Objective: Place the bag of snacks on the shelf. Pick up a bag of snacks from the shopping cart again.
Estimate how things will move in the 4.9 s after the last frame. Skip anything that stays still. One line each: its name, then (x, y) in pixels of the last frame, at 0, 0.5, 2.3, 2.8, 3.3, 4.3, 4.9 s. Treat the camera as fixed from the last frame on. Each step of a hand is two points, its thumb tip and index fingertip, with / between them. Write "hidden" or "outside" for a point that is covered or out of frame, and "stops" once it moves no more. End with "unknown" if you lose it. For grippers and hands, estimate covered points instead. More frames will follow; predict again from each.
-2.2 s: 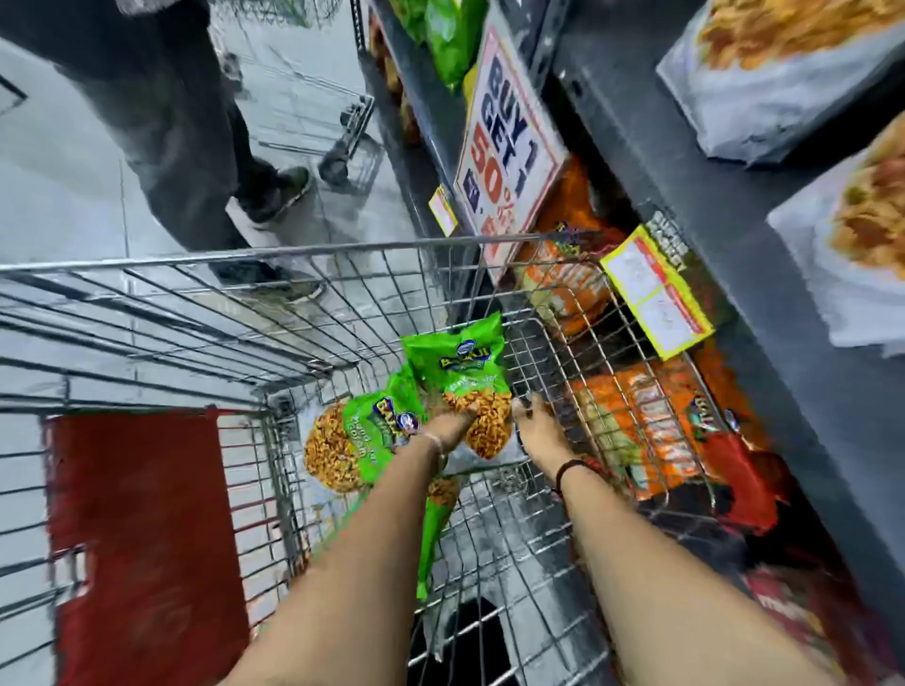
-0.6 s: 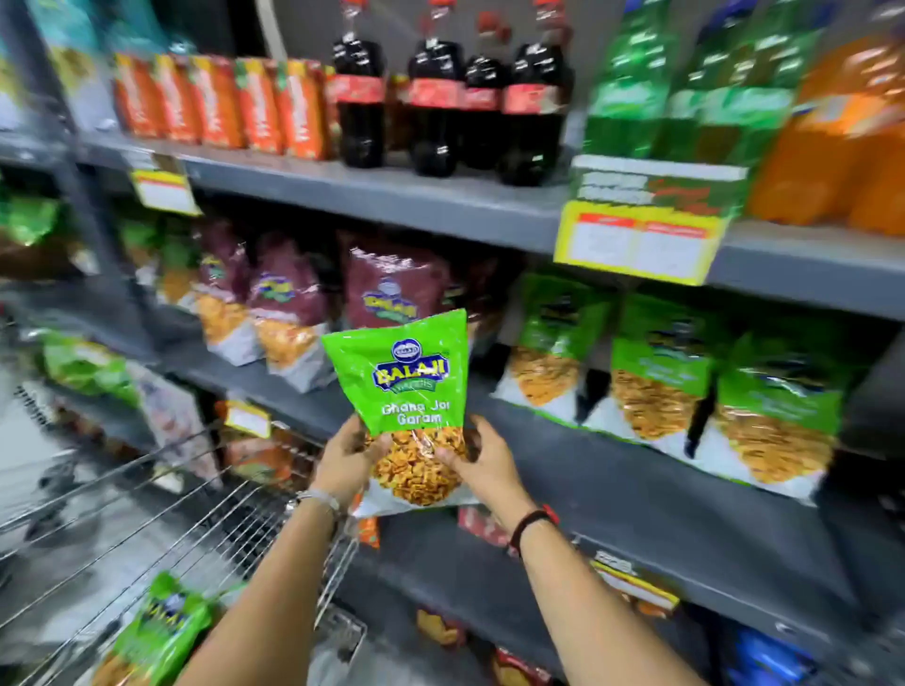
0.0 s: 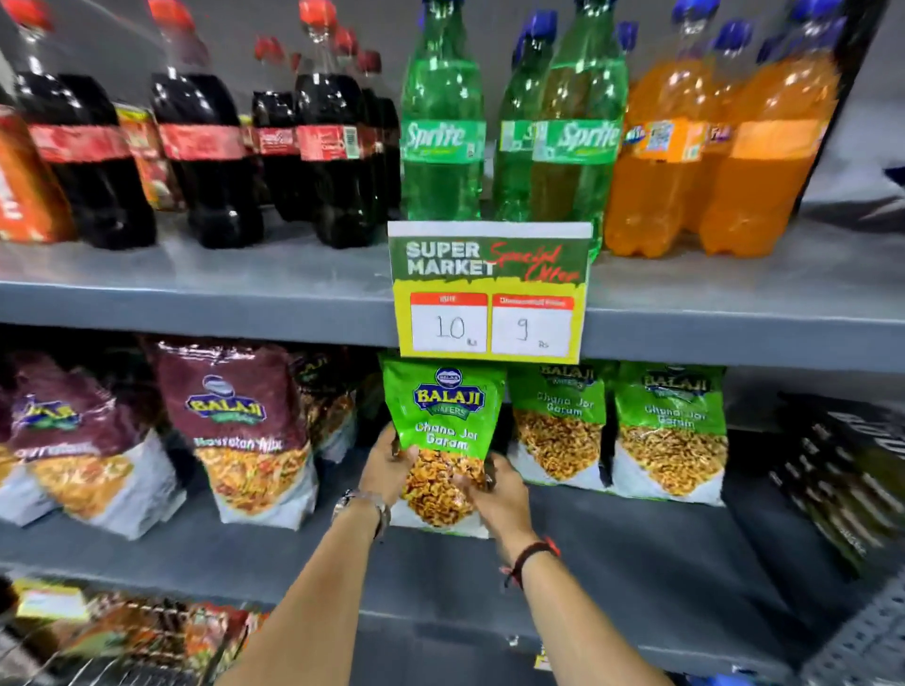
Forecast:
green Balaji Chana Jor Garam snack bag: (441, 446) (422, 446) hidden hidden (425, 444) stops
green Balaji Chana Jor Garam snack bag: hidden hidden outside outside (247, 601) (538, 455) (535, 447)
left hand: (410, 453)/(408, 423) (394, 465)/(383, 432) outside outside (197, 612)/(201, 571) (516, 434)/(497, 408) outside

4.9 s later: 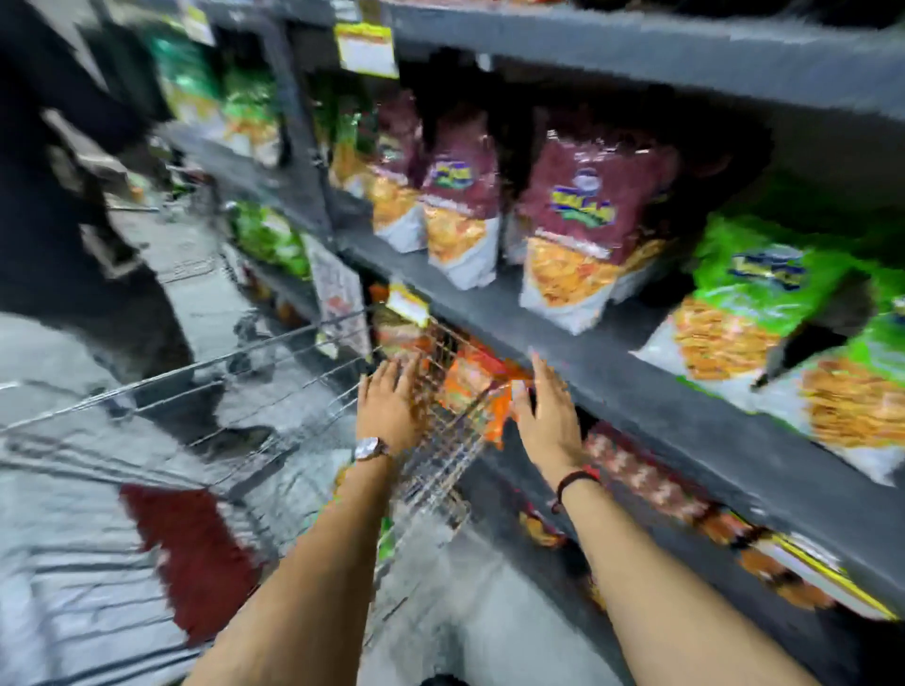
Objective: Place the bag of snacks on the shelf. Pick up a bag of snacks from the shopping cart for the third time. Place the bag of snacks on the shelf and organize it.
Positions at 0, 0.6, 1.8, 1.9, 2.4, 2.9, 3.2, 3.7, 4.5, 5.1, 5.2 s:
green Balaji Chana Jor Garam snack bag: hidden (348, 485) (373, 449) (376, 452) (372, 451) (367, 396) (515, 338) outside outside outside outside
left hand: (423, 395)/(411, 352) (330, 464)/(312, 446) (342, 459)/(333, 439) (349, 464)/(339, 442) (353, 471)/(343, 458) (353, 433)/(338, 408) (486, 377)/(462, 328) outside/(900, 444) outside outside outside
right hand: (516, 386)/(531, 350) (367, 440)/(385, 433) (382, 454)/(418, 448) (379, 457)/(411, 463) (383, 442)/(395, 442) (386, 390)/(393, 379) (543, 344)/(554, 328) outside outside outside outside

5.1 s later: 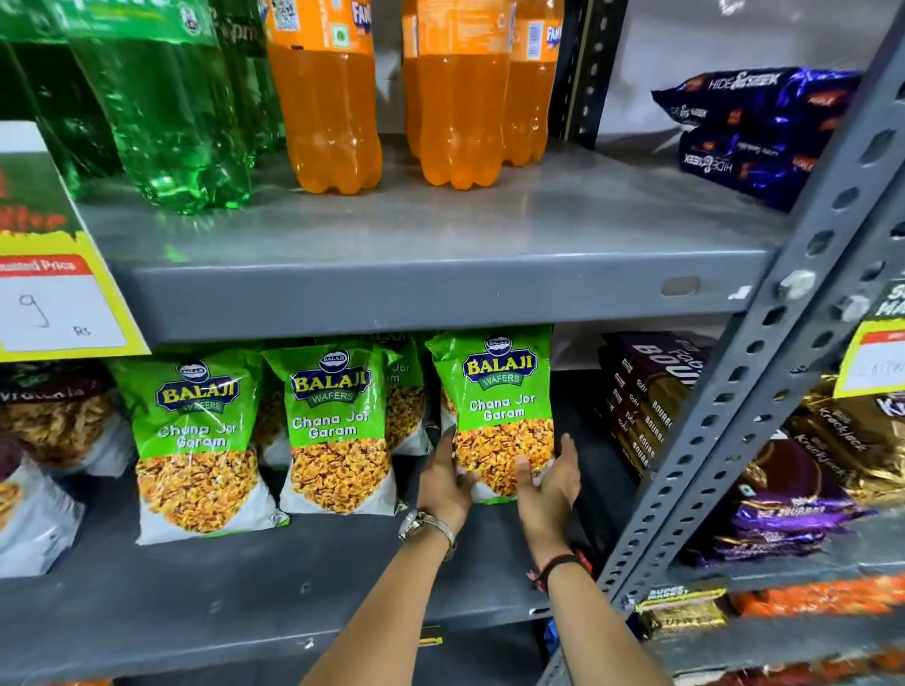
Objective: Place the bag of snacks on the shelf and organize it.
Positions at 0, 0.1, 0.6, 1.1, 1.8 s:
green Balaji Chana Jor Garam snack bag: (337, 429) (337, 429) (335, 426) (375, 423) (366, 430)
left hand: (468, 466)/(455, 426) (444, 453)/(443, 425) (326, 454)/(280, 422) (361, 463)/(334, 426) (177, 470)/(128, 435)
right hand: (519, 438)/(554, 433) (517, 441)/(552, 425) (347, 485)/(387, 439) (381, 460)/(420, 434) (275, 483)/(290, 445)

